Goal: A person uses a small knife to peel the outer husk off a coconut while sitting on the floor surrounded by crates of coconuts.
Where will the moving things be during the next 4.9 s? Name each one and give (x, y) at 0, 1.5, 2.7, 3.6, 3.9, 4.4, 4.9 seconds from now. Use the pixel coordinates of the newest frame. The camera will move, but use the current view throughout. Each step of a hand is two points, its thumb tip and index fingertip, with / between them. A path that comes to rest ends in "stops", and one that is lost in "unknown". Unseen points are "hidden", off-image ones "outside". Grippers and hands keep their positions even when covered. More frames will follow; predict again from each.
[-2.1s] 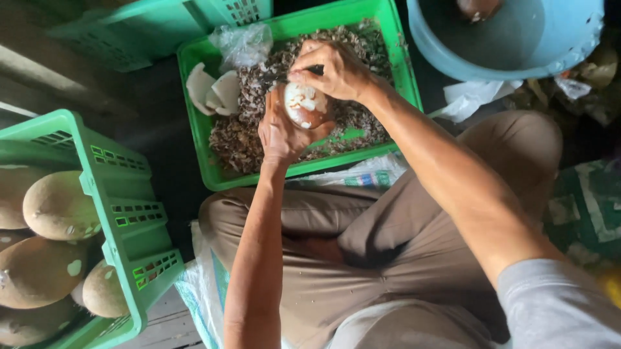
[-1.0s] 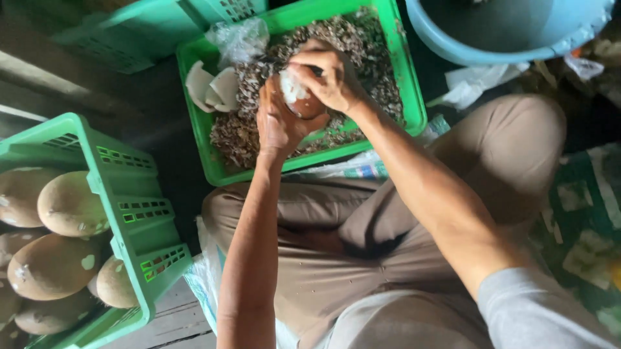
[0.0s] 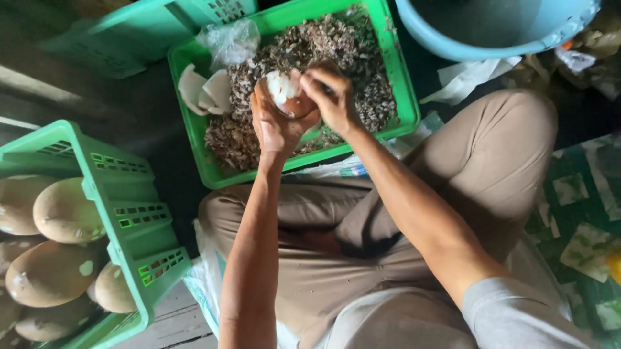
small dark knife: hidden hidden (259, 85) (283, 75) (291, 72) (301, 74) (282, 71)
left hand: (322, 113)/(268, 76) (315, 118)/(280, 74) (316, 105)/(277, 79) (314, 104)/(272, 83) (312, 105)/(271, 82) (312, 112)/(262, 83) (309, 111)/(267, 69)
right hand: (301, 79)/(301, 76) (295, 72)/(297, 73) (278, 77)/(280, 79) (284, 75)/(287, 76) (289, 83)/(288, 81) (308, 81)/(304, 80) (288, 72)/(290, 77)

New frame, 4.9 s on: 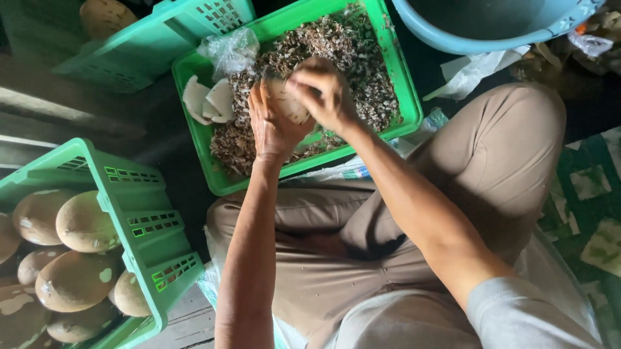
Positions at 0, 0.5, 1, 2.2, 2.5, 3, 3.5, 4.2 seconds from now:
small dark knife: (282, 78) (272, 70) (274, 70) (311, 68) hidden hidden hidden (271, 78)
left hand: (313, 114)/(269, 76) (316, 120)/(276, 83) (315, 118)/(279, 84) (317, 115)/(263, 79) (314, 111)/(270, 78) (316, 111)/(272, 84) (311, 106)/(276, 88) (312, 109)/(279, 90)
right hand: (288, 79)/(291, 83) (278, 79)/(283, 78) (282, 82)/(286, 80) (314, 73)/(311, 77) (283, 75)/(284, 73) (284, 83)/(286, 82) (287, 86)/(289, 85) (275, 88)/(277, 85)

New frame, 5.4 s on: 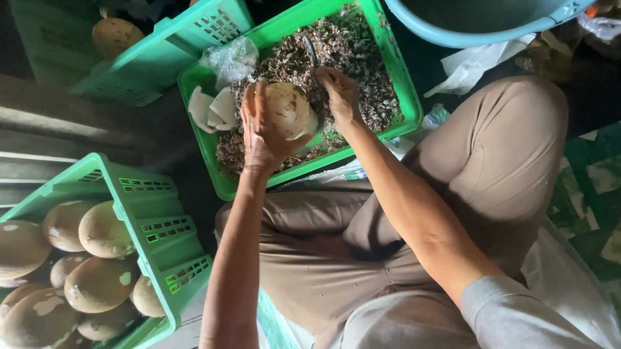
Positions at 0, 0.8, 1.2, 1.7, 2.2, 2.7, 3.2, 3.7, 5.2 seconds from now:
partly peeled white coconut: (285, 111) (287, 112) (289, 113) (288, 107) (291, 107) (292, 109) (294, 104) (298, 106) (294, 101)
small dark knife: (313, 61) (279, 81) (309, 55) hidden hidden hidden hidden hidden (271, 87)
left hand: (308, 136)/(260, 80) (312, 125)/(263, 93) (312, 136)/(262, 82) (314, 122)/(268, 81) (314, 121)/(265, 81) (315, 126)/(268, 84) (323, 118)/(265, 84) (323, 114)/(279, 91) (322, 104)/(276, 89)
right hand: (316, 66)/(314, 67) (280, 84)/(283, 86) (311, 67)/(308, 66) (295, 74)/(292, 75) (293, 75)/(292, 75) (304, 83)/(300, 82) (280, 79)/(284, 80) (281, 81)/(286, 78) (276, 91)/(279, 90)

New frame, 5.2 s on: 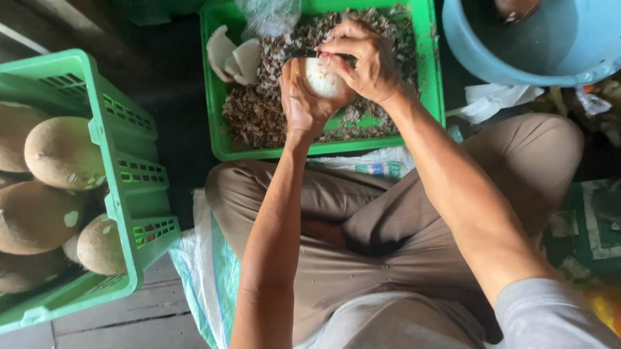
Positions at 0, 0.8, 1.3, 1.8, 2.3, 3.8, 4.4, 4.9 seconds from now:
small dark knife: (312, 53) (365, 40) (371, 36) (366, 36) (359, 36) hidden (325, 55) (326, 54)
left hand: (350, 91)/(312, 58) (347, 95)/(291, 54) (335, 114)/(319, 65) (329, 112)/(320, 59) (325, 114)/(319, 56) (354, 95)/(314, 57) (353, 96)/(312, 57) (353, 89)/(307, 57)
right hand: (317, 59)/(318, 60) (367, 53)/(363, 52) (372, 46)/(369, 46) (367, 47)/(361, 49) (360, 47)/(355, 49) (343, 47)/(342, 51) (336, 51)/(336, 59) (340, 51)/(337, 58)

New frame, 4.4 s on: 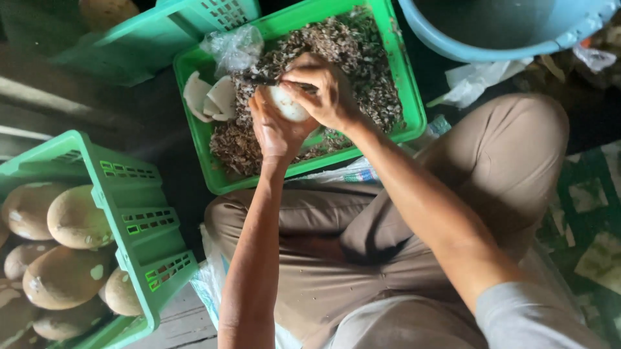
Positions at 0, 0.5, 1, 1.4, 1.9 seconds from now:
partly peeled white coconut: (292, 100) (285, 98) (284, 95) (284, 89) (283, 94)
small dark knife: (275, 81) (274, 81) (310, 62) (257, 78) (310, 51)
left hand: (316, 110)/(266, 84) (314, 104)/(261, 86) (315, 104)/(262, 85) (317, 105)/(275, 94) (311, 105)/(255, 80)
right hand: (282, 77)/(287, 82) (285, 75)/(287, 81) (311, 74)/(306, 75) (272, 80)/(272, 84) (314, 58)/(312, 61)

